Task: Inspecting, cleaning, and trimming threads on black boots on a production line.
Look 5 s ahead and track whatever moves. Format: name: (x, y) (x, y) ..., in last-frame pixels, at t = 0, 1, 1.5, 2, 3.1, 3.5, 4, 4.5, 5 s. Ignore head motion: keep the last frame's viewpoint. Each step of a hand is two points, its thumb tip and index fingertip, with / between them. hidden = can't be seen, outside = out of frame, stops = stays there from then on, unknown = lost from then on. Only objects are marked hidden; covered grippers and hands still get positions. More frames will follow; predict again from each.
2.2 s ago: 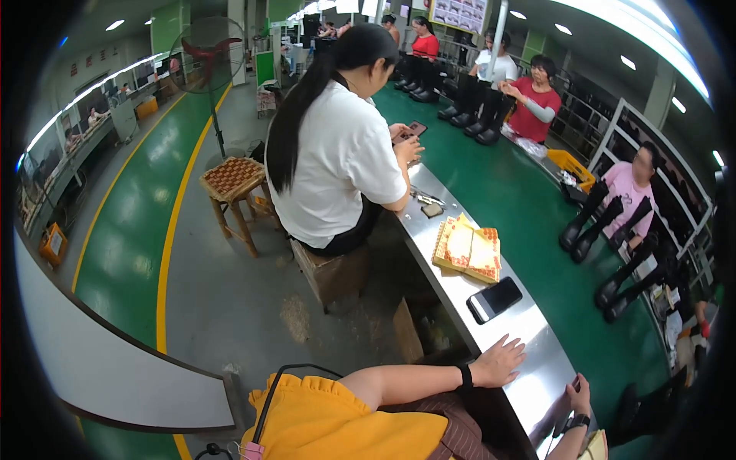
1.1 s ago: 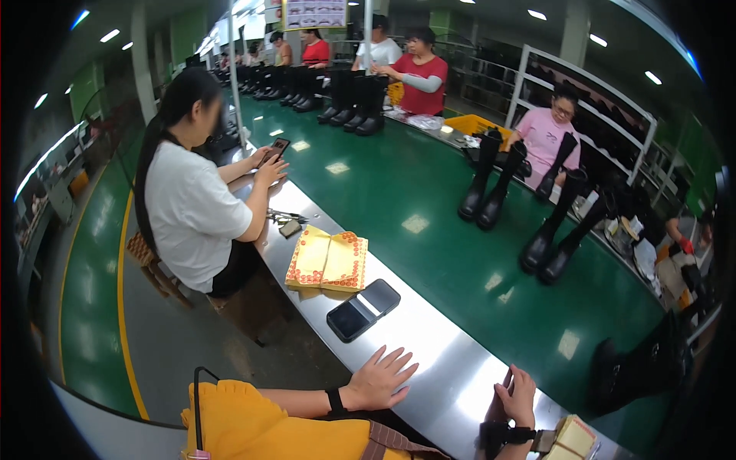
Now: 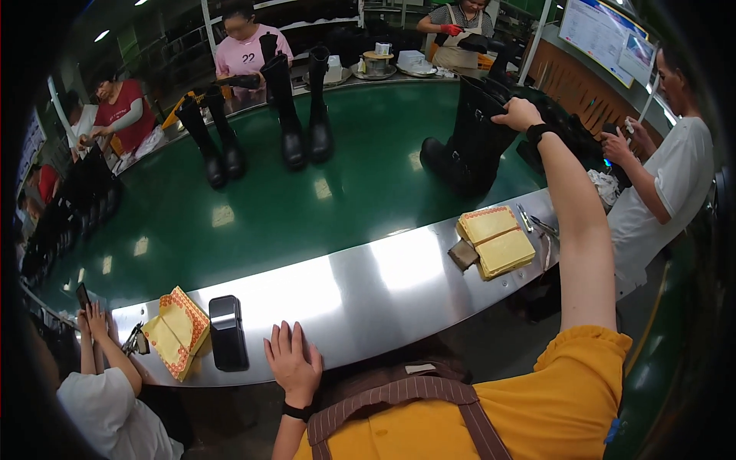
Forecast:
black quilted tall boot (first pair, left foot): (466, 144) (281, 230) (260, 274) (283, 263) (258, 276) (253, 275) (257, 271) (266, 270) (266, 270)
black quilted tall boot (first pair, right foot): (497, 127) (447, 233) (453, 224) (447, 224) (447, 224) (447, 224) (447, 224) (447, 224) (457, 211)
right hand: (494, 120)/(506, 109) (389, 319)/(406, 284) (447, 289)/(476, 278) (325, 253)/(335, 209) (341, 309)/(346, 304) (330, 308)/(337, 322) (312, 261)/(310, 291) (418, 326)/(440, 315) (428, 291)/(433, 273)

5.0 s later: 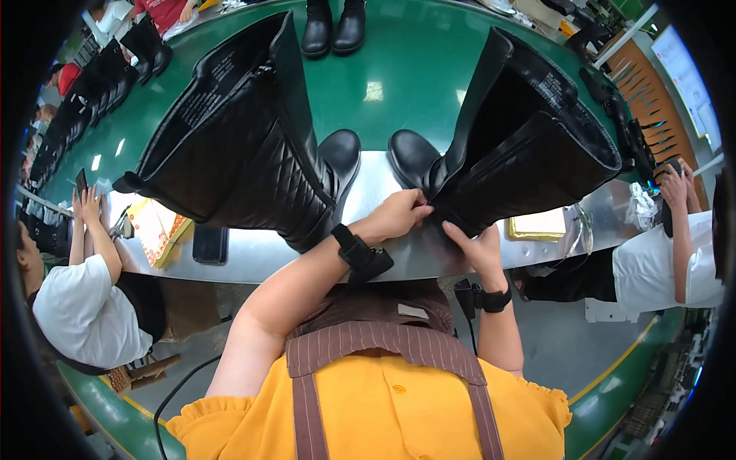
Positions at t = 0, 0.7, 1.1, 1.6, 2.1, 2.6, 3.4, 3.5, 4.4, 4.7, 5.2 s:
black quilted tall boot (first pair, left foot): (259, 155) (259, 155) (271, 142) (260, 167) (265, 161) (334, 192) (326, 55) (331, 56) (406, 43) (432, 94) (416, 54)
black quilted tall boot (first pair, right foot): (506, 149) (505, 140) (473, 145) (468, 169) (478, 163) (407, 198) (416, 58) (414, 59) (339, 42) (376, 64) (479, 81)
left hand: (429, 208)/(426, 212) (472, 172)/(474, 197) (321, 240)/(301, 210) (328, 217)/(331, 189) (352, 189)/(355, 167) (315, 126)/(339, 110) (293, 120)/(320, 111) (295, 118)/(321, 111) (302, 122)/(341, 110) (342, 123)/(352, 102) (336, 122)/(377, 138)
right hand: (446, 225)/(457, 208) (433, 233)/(438, 214) (419, 237)/(430, 197) (441, 208)/(410, 196) (414, 200)/(419, 158) (431, 135)/(404, 124) (443, 126)/(419, 118) (443, 123)/(420, 117) (424, 133)/(409, 117) (411, 184)/(427, 102) (459, 109)/(470, 88)

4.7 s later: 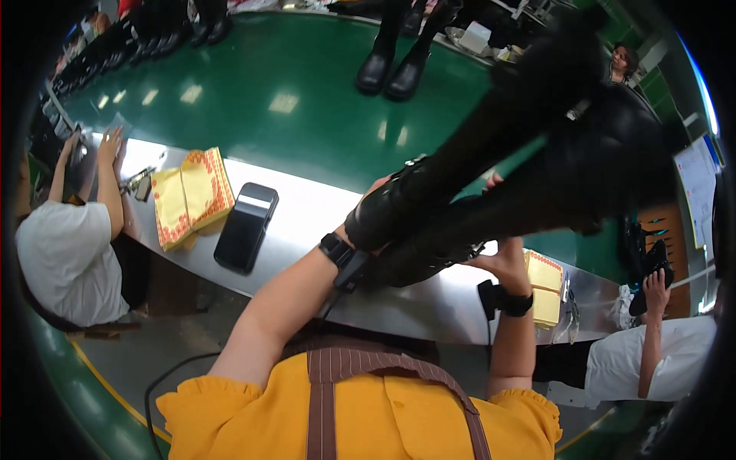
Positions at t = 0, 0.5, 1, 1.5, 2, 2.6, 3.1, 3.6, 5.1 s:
black quilted tall boot (first pair, left foot): (517, 201) (511, 144) (500, 154) (503, 193) (503, 236) (485, 228) (504, 244) stops
black quilted tall boot (first pair, right foot): (466, 144) (531, 184) (515, 181) (500, 180) (487, 188) (448, 177) (425, 149) (445, 168) (451, 187)
small tan cleaning block: hidden hidden hidden hidden hidden (516, 282) (451, 244) (397, 206) (450, 178)
left hand: (421, 188)/(431, 168) (405, 179)/(431, 203) (445, 218)/(426, 192) (416, 188)/(411, 191) (397, 181)/(435, 194) (368, 161)/(410, 163) (336, 147)/(371, 142) (358, 146)/(380, 141) (383, 169)/(372, 147)
right hand: (457, 259)/(493, 193) (516, 206)/(528, 189) (493, 201)/(504, 189) (483, 202)/(494, 189) (458, 240)/(477, 210) (508, 281)/(526, 275) (457, 242)/(473, 241) (392, 217)/(416, 223) (428, 181)/(440, 194)

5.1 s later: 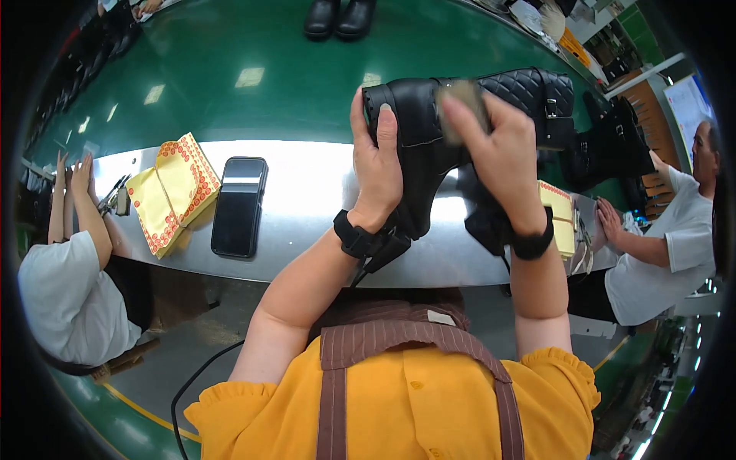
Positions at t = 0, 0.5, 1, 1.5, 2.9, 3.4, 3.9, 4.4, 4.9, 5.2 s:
black quilted tall boot (first pair, left foot): (518, 177) (518, 177) (518, 177) (518, 177) (518, 177) (506, 149) (486, 146) (485, 154) (495, 90) (449, 108)
black quilted tall boot (first pair, right foot): (460, 121) (489, 138) (477, 133) (476, 131) (454, 134) (447, 97) (462, 111) (491, 94) (511, 152) (450, 169)
small tan cleaning block: (462, 109) (436, 126) (488, 241) (488, 241) (488, 241) (488, 241) hidden hidden hidden (495, 242)
small round red sticker: hidden hidden hidden hidden (426, 194) (394, 175) (387, 189) (424, 182) (484, 242) (481, 250)
left hand: (383, 111)/(363, 90) (389, 115)/(375, 98) (352, 111)/(377, 108) (353, 112)/(374, 108) (364, 111)/(377, 114) (342, 108)/(393, 103) (370, 123)/(414, 128) (383, 122)/(421, 127) (437, 161)/(421, 113) (422, 193)/(404, 136)
right hand: (439, 116)/(451, 129) (431, 125)/(448, 141) (538, 216)/(536, 222) (569, 212)/(568, 213) (451, 208)/(432, 193) (505, 193)/(526, 160) (457, 238)/(451, 192) (476, 104)/(513, 102) (497, 171)/(523, 149) (489, 257)/(495, 238)

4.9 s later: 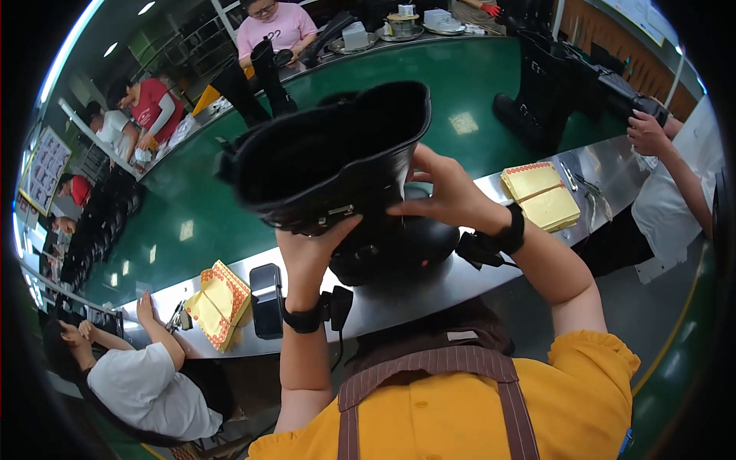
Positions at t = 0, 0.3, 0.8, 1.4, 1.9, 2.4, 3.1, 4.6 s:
black quilted tall boot (first pair, left foot): (362, 149) (344, 183) (333, 182) (297, 52) (326, 73) stops
black quilted tall boot (first pair, right foot): (357, 201) (332, 233) (374, 225) (300, 60) (325, 78) stops
black buckled tall boot (second pair, left foot): (541, 98) (541, 98) (541, 98) (541, 98) (541, 98) (541, 98) (508, 79) (411, 221)
black buckled tall boot (second pair, right foot): (575, 86) (575, 86) (575, 86) (575, 86) (575, 86) (575, 86) (539, 85) (456, 152)
small tan cleaning block: hidden (473, 252) (496, 226) stops
metal thread snips: (569, 177) (569, 177) (569, 177) (569, 177) (569, 177) (569, 177) (569, 177) (607, 130)
left hand: (357, 222)/(331, 195) (352, 250)/(331, 216) (364, 244)/(354, 227) (313, 65)/(303, 75) (322, 87)/(303, 96) (378, 217)/(384, 215) (383, 233)/(390, 231) (347, 144)/(352, 88)
right hand: (403, 205)/(415, 174) (479, 267)/(474, 249) (494, 259)/(495, 251) (497, 265)/(497, 260) (496, 262)/(494, 256) (527, 214)/(527, 180) (530, 56)/(537, 37) (608, 133)/(597, 130)

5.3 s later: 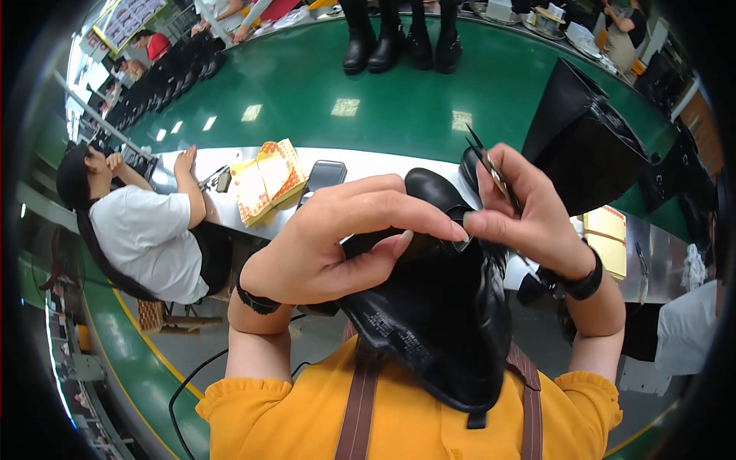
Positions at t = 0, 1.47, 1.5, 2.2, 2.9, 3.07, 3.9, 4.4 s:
black buckled tall boot (second pair, left foot): (431, 293) (410, 312) (410, 312) (415, 314) (411, 314) (411, 315) (401, 307) (396, 300)
metal thread snips: (492, 170) (452, 247) (452, 247) (457, 253) (443, 243) (442, 245) (452, 222) (438, 210)
left hand: (400, 251)/(443, 223) (384, 271)/(394, 225) (383, 270)/(391, 225) (391, 261)/(380, 236) (392, 263)/(385, 235) (391, 265)/(386, 236) (390, 241)/(382, 210) (377, 229)/(380, 206)
right hand: (465, 223)/(482, 191) (435, 269)/(468, 255) (436, 269)/(469, 255) (444, 274)/(477, 251) (444, 265)/(476, 245) (445, 266)/(477, 246) (432, 240)/(463, 224) (421, 229)/(456, 224)

